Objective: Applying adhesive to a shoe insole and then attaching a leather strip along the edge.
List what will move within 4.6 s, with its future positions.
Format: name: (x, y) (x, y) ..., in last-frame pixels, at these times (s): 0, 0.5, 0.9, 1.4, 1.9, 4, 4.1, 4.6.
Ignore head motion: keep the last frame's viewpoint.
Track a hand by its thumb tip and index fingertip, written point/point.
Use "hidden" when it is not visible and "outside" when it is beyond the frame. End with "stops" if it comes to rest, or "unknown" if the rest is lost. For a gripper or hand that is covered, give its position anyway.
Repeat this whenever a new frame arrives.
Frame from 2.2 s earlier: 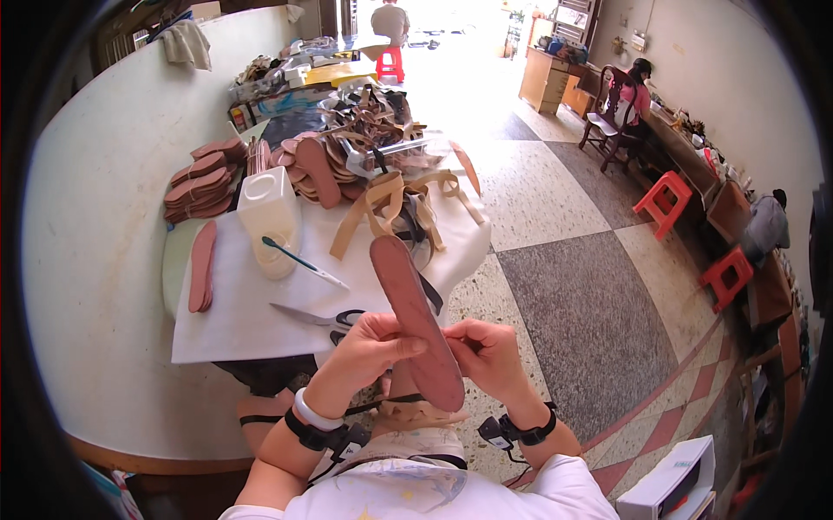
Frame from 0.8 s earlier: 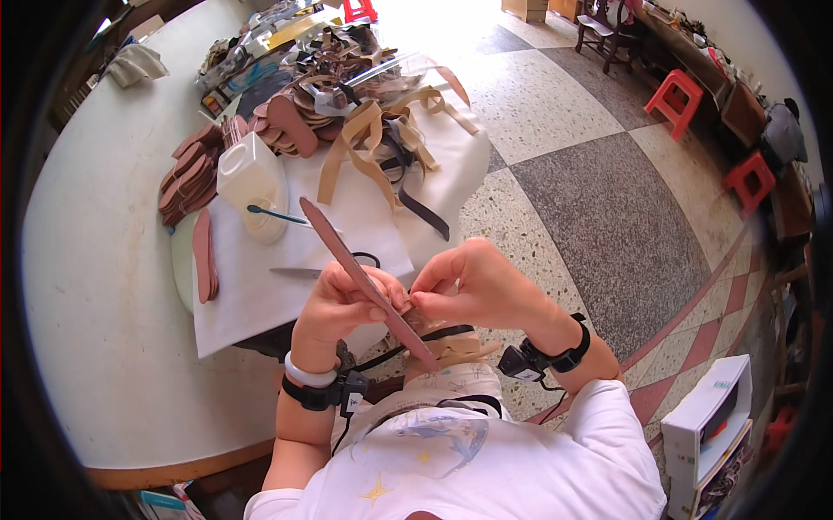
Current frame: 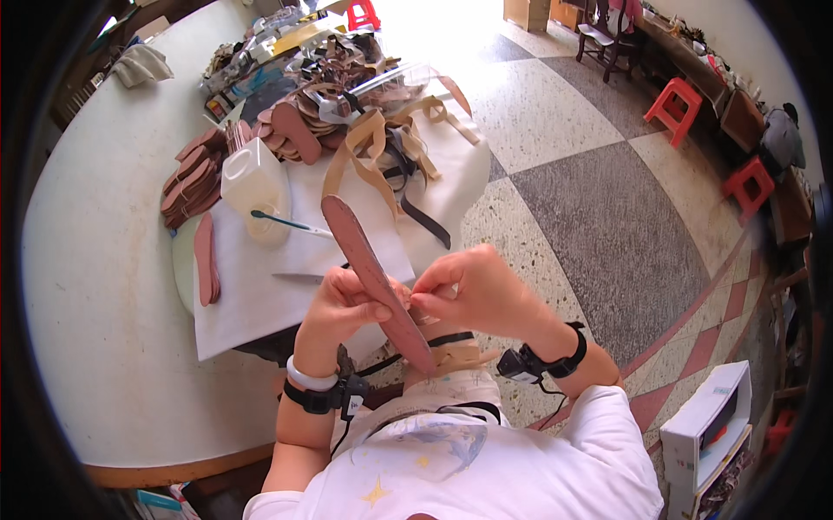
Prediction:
reddish-brown shoe insole: (377, 283) (368, 276) (376, 270) (394, 262) (318, 285) (365, 281) (364, 280) (389, 274)
tan leather strip: (411, 304) (398, 283) (402, 267) (419, 257) (376, 301) (386, 287) (386, 277) (412, 270)
left hand: (387, 317)/(392, 301) (360, 279)/(376, 268) (369, 270)/(387, 265) (385, 264)/(403, 255) (310, 279)/(316, 276) (350, 277)/(373, 270) (350, 277)/(373, 270) (378, 274)/(400, 263)
right hand: (422, 302)/(422, 295) (414, 296)/(408, 279) (416, 271)/(411, 258) (427, 253)/(431, 248) (566, 233)/(567, 242) (414, 291)/(398, 279) (408, 287)/(400, 275) (422, 263)/(421, 254)

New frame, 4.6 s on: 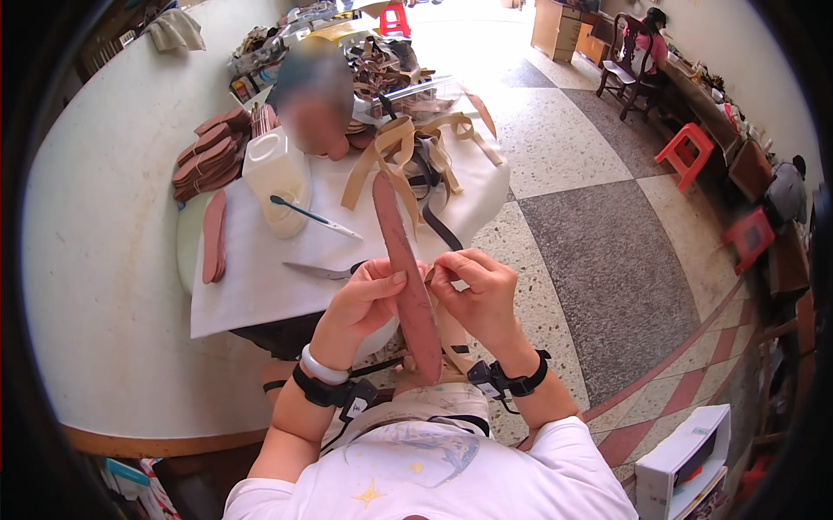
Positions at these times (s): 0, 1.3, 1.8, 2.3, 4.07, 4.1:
reddish-brown shoe insole: (407, 277) (343, 285) (277, 283) (291, 292) (282, 306) (282, 306)
tan leather strip: (429, 276) (378, 309) (379, 261) (322, 272) (300, 299) (300, 299)
left hand: (397, 275)/(419, 267) (334, 287)/(354, 279) (276, 289)/(283, 277) (298, 302)/(300, 289) (293, 305)/(294, 293) (293, 305)/(294, 293)
right hand: (439, 270)/(441, 261) (398, 310)/(396, 264) (385, 261)/(384, 257) (332, 259)/(321, 251) (305, 302)/(303, 291) (305, 302)/(303, 291)

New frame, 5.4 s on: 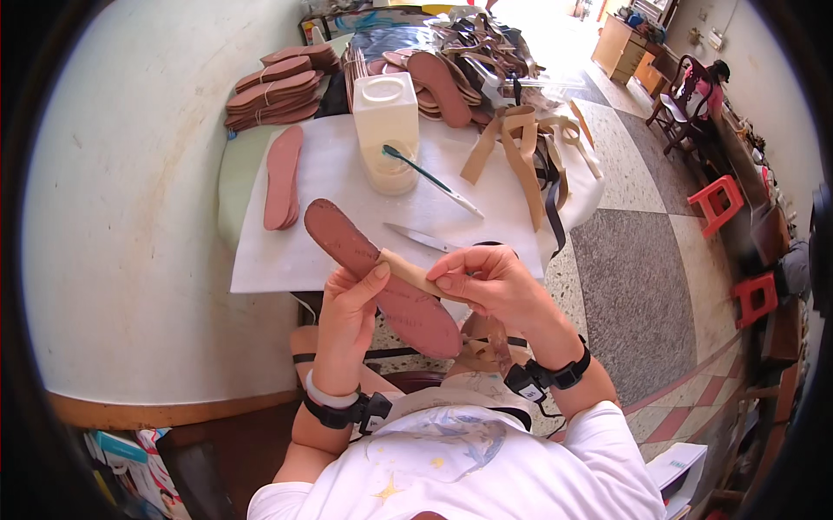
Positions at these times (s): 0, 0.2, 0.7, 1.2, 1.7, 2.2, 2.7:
reddish-brown shoe insole: (383, 279) (377, 277) (377, 279) (372, 276) (439, 300) (436, 324) (438, 329)
tan leather strip: (416, 276) (411, 276) (409, 278) (406, 279) (458, 291) (445, 314) (452, 313)
left hand: (382, 268)/(382, 259) (374, 264)/(374, 255) (368, 264)/(368, 256) (366, 259)/(365, 248) (425, 296)/(434, 281) (408, 313)/(408, 307) (429, 313)/(432, 305)
right hand: (439, 283)/(430, 275) (441, 284)/(429, 278) (442, 295)/(436, 293) (439, 303)/(434, 298) (481, 310)/(480, 307) (480, 321)/(489, 320) (479, 315)/(478, 316)

